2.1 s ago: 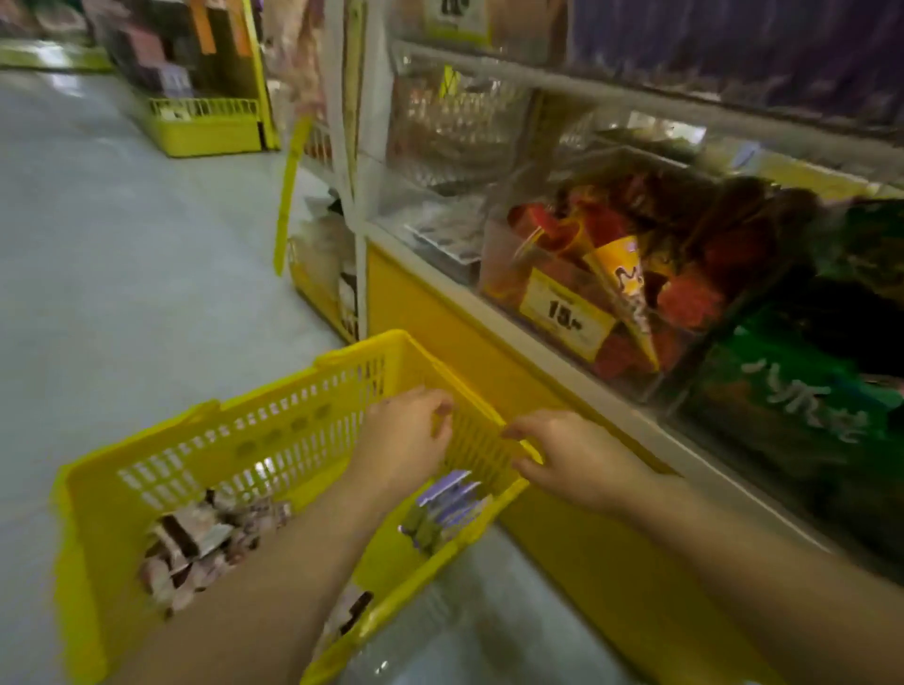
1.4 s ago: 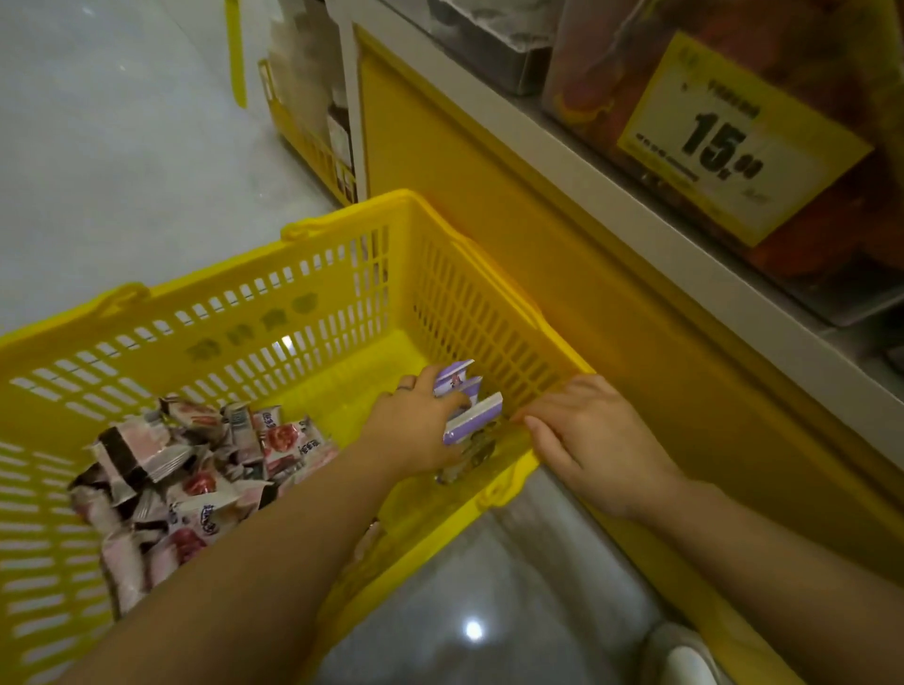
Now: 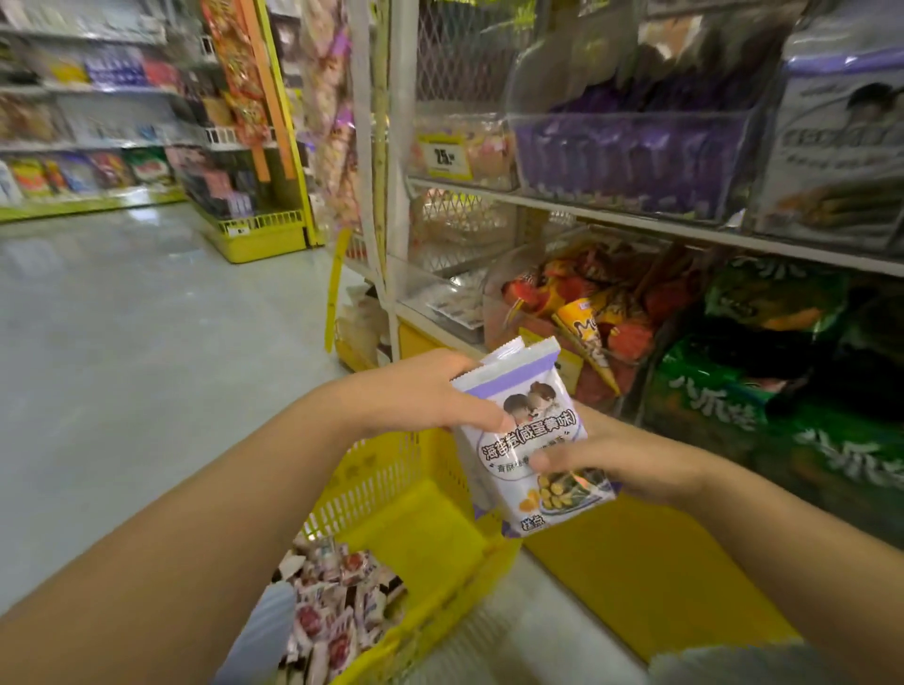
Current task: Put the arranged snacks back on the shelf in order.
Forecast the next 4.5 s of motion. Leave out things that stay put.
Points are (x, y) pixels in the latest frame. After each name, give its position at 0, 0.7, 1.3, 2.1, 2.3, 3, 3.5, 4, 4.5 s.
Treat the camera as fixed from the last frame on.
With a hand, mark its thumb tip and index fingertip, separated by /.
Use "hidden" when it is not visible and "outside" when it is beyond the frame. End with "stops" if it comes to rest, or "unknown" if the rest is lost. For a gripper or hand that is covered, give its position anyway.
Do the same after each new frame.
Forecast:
stack of purple and white seaweed roll packs: (530, 438) (569, 373) (634, 344) (624, 342) (622, 347) (677, 335) (593, 389) (570, 407) (588, 381)
purple and white seaweed roll pack: hidden hidden (579, 321) (584, 343) (583, 345) (613, 346) (540, 379) (518, 412) hidden
left hand: (516, 431)/(509, 418) (548, 289)/(507, 279) (581, 354)/(568, 289) (541, 337)/(594, 337) (541, 334)/(606, 341) (489, 387)/(492, 349) (517, 388)/(510, 329) (488, 359)/(506, 321) (597, 366)/(569, 349)
right hand: (521, 465)/(484, 397) (566, 368)/(542, 376) (637, 338)/(600, 337) (646, 334)/(616, 331) (647, 336)/(622, 331) (673, 329)/(646, 317) (597, 396)/(573, 377) (572, 392)/(546, 404) (576, 362)/(552, 352)

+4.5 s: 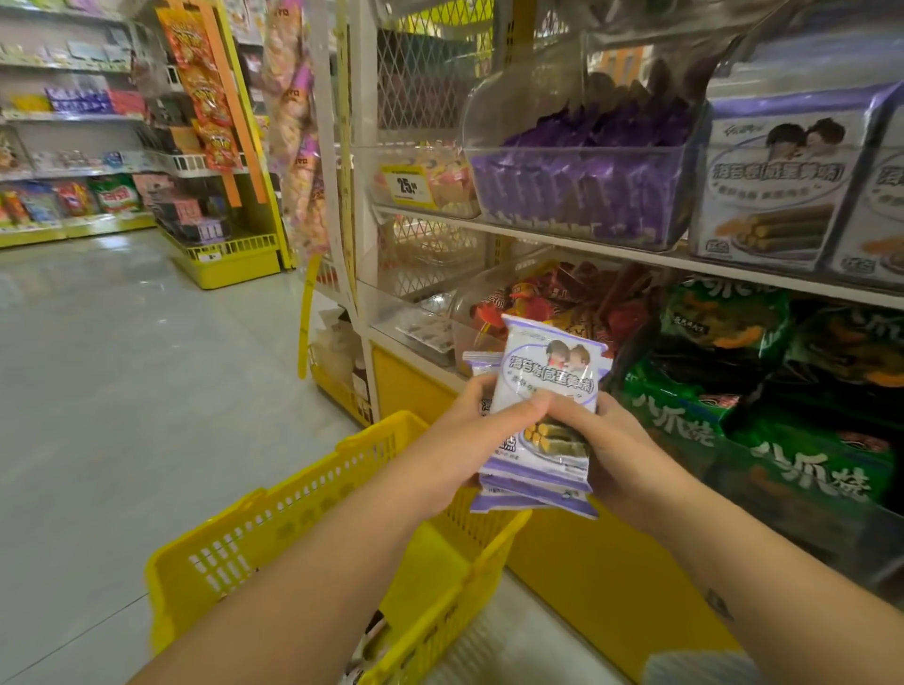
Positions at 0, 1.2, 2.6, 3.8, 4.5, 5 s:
stack of purple and white seaweed roll packs: (542, 414) (506, 391) outside outside outside outside
purple and white seaweed roll pack: hidden (571, 395) hidden hidden outside outside
left hand: (555, 395)/(531, 377) (511, 382)/(496, 365) outside/(872, 9) outside outside outside
right hand: (535, 391)/(514, 380) (573, 370)/(546, 344) unknown

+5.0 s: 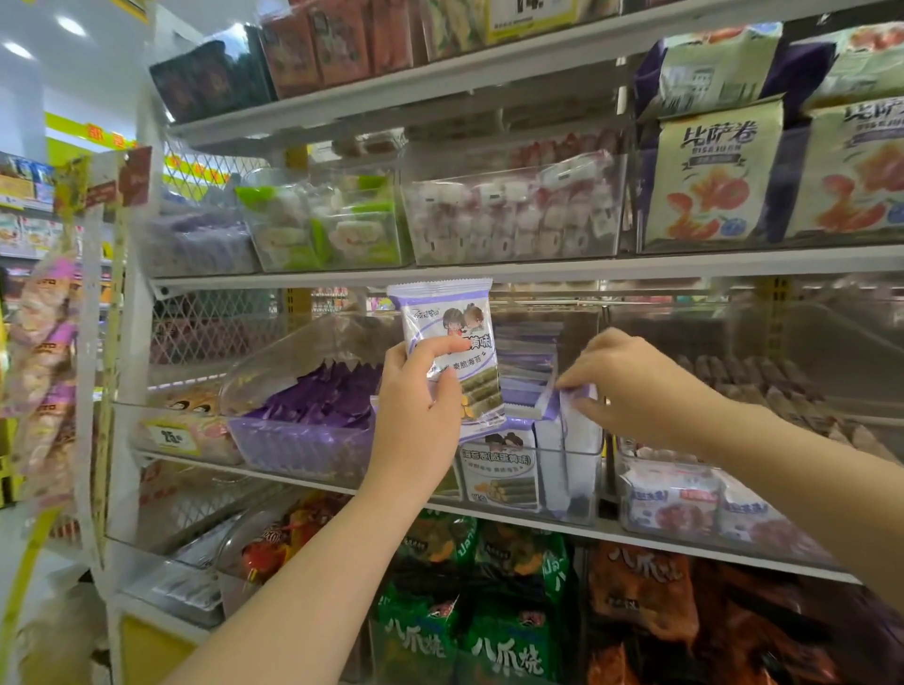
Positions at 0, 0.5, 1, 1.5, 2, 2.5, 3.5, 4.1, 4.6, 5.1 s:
stack of purple and white seaweed roll packs: (452, 356) (564, 354) (595, 314) (581, 380) (581, 432) hidden hidden hidden hidden hidden
left hand: (450, 363)/(479, 343) (549, 346)/(514, 273) (579, 318)/(594, 298) (568, 353)/(574, 329) (306, 568)/(330, 547) outside outside outside outside outside
right hand: (565, 396)/(549, 388) (564, 310)/(554, 266) (588, 344)/(590, 287) (579, 356)/(563, 344) (333, 567)/(327, 551) outside outside outside outside outside

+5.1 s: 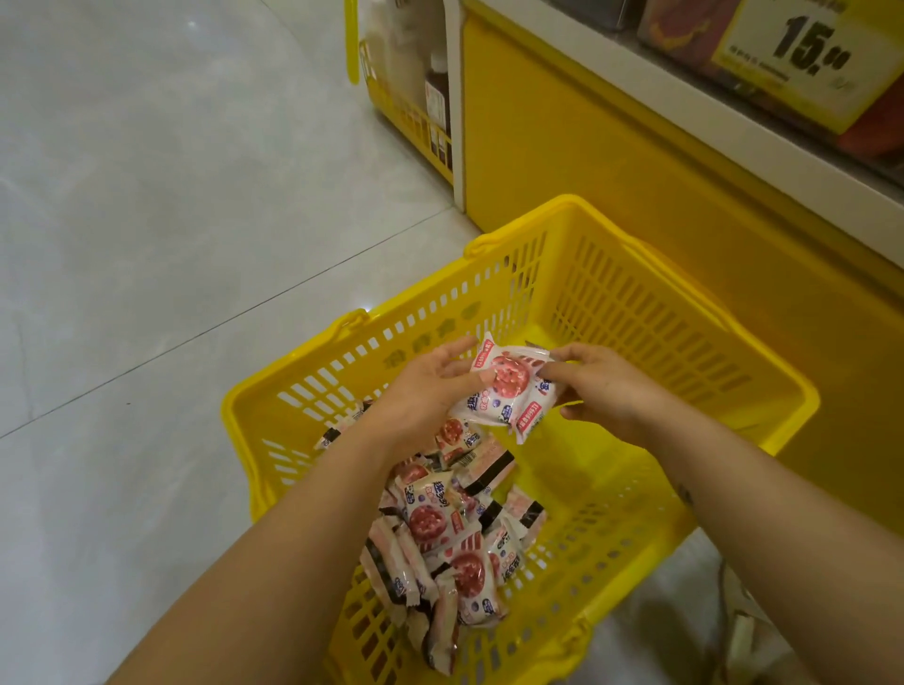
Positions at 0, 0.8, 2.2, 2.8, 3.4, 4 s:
bunch of small pink snack packets: (506, 387) (476, 375) (409, 387) (518, 362) (861, 254) hidden
left hand: (494, 372)/(485, 335) (453, 381)/(447, 335) (417, 363)/(418, 367) (486, 360)/(482, 336) (731, 24)/(880, 303) unknown
right hand: (534, 370)/(535, 367) (492, 376)/(505, 311) (462, 467)/(461, 447) (556, 349)/(530, 334) outside/(893, 74) unknown

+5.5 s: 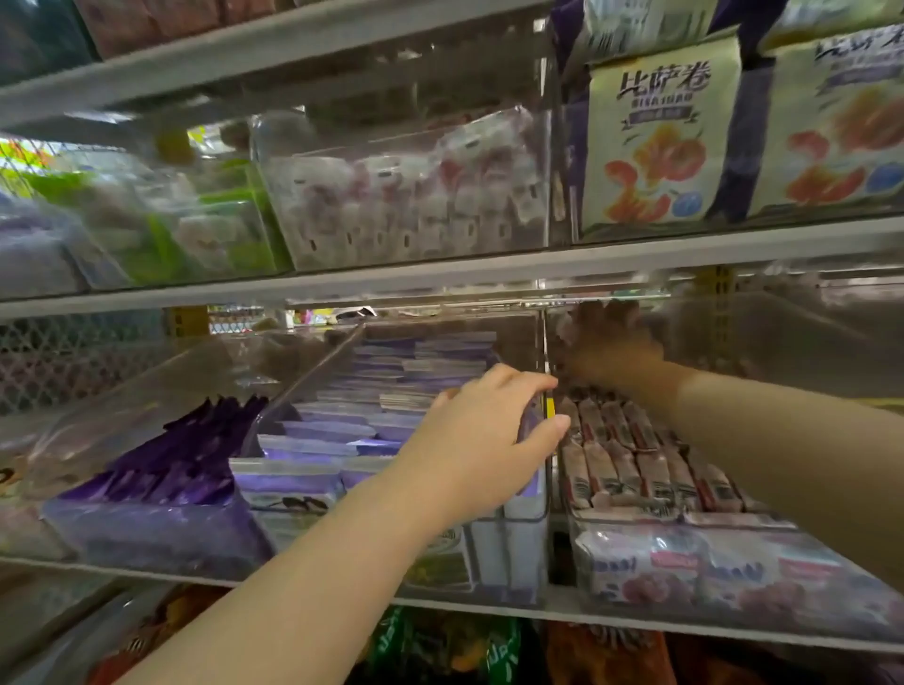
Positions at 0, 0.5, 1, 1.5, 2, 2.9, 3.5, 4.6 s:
bunch of small pink snack packets: (586, 336) (586, 342) (584, 350) (584, 363) (584, 362) (583, 369) (584, 368) hidden
left hand: (569, 410)/(561, 372) (567, 418)/(558, 374) (565, 418)/(560, 374) (563, 419)/(556, 373) (565, 419)/(559, 373) (563, 418)/(560, 372) (564, 419)/(557, 374) outside
right hand: (553, 343)/(575, 324) (559, 350)/(589, 324) (567, 383)/(571, 312) (584, 402)/(556, 329) (562, 385)/(554, 336) (599, 385)/(562, 334) (581, 374)/(568, 337) outside

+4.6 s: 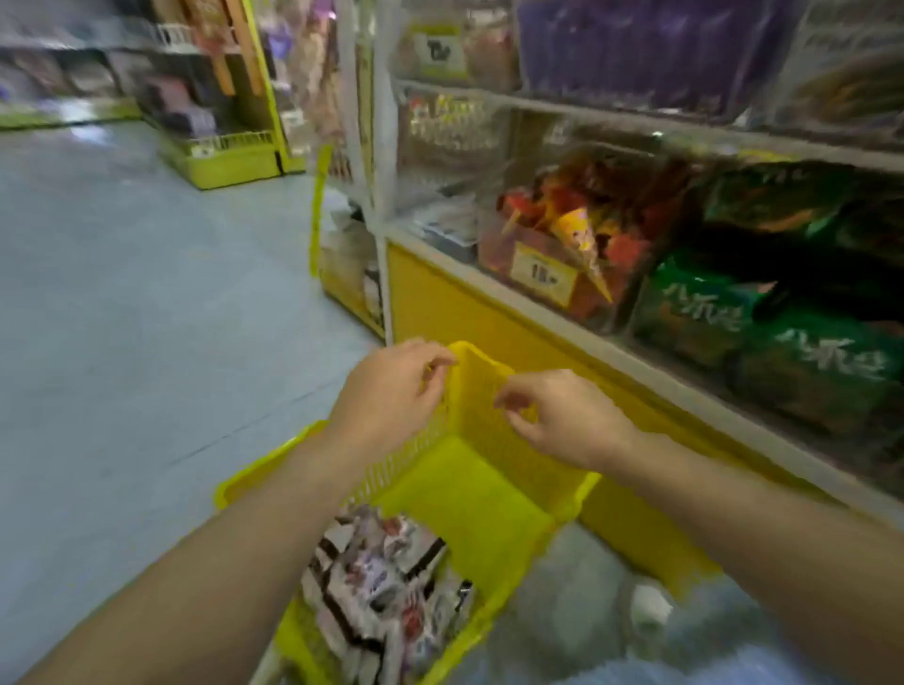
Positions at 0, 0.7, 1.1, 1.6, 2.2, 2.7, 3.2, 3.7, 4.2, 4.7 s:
bunch of small pink snack packets: hidden (373, 625) (375, 634) (418, 537) (445, 439) (454, 429) (451, 417) (457, 410) (456, 408) (462, 416)
left hand: (443, 369)/(454, 365) (357, 632)/(371, 594) (328, 662)/(370, 616) (400, 550)/(391, 529) (426, 418)/(436, 409) (464, 419)/(440, 386) (437, 403)/(433, 391) (470, 414)/(413, 350) (455, 395)/(449, 385) (460, 407)/(443, 393)
right hand: (503, 412)/(489, 406) (377, 636)/(370, 621) (379, 658)/(375, 621) (450, 520)/(445, 499) (463, 456)/(448, 434) (453, 440)/(447, 422) (468, 405)/(463, 416) (474, 386)/(464, 411) (475, 392)/(458, 391) (471, 397)/(478, 419)

